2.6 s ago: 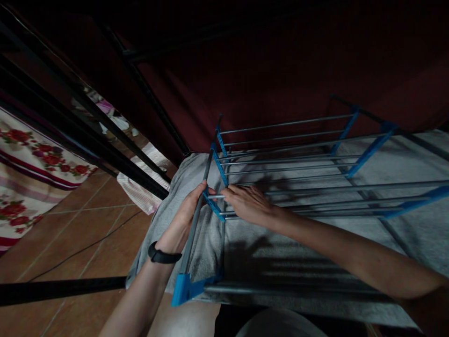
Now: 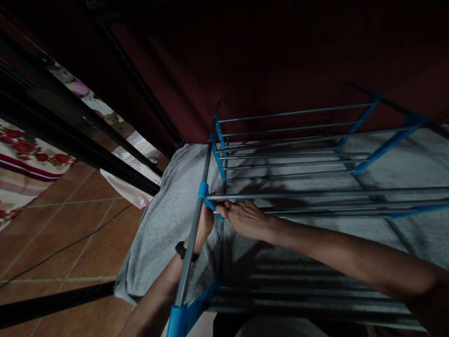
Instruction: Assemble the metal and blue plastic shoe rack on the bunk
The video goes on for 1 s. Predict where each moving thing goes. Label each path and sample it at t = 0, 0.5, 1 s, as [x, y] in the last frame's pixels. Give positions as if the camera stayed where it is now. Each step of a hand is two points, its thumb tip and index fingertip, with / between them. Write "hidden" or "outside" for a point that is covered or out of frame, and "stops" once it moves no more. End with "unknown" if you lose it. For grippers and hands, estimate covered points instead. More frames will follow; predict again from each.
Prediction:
right hand: [229, 214]/[219, 212] [218, 218]/[218, 212] [215, 214]/[215, 213]

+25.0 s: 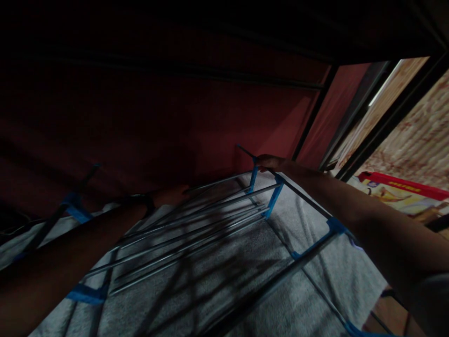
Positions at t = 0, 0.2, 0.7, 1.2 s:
left hand: [193, 197]/[189, 199] [199, 194]/[192, 196] [227, 180]/[225, 184] [227, 182]/[231, 183]

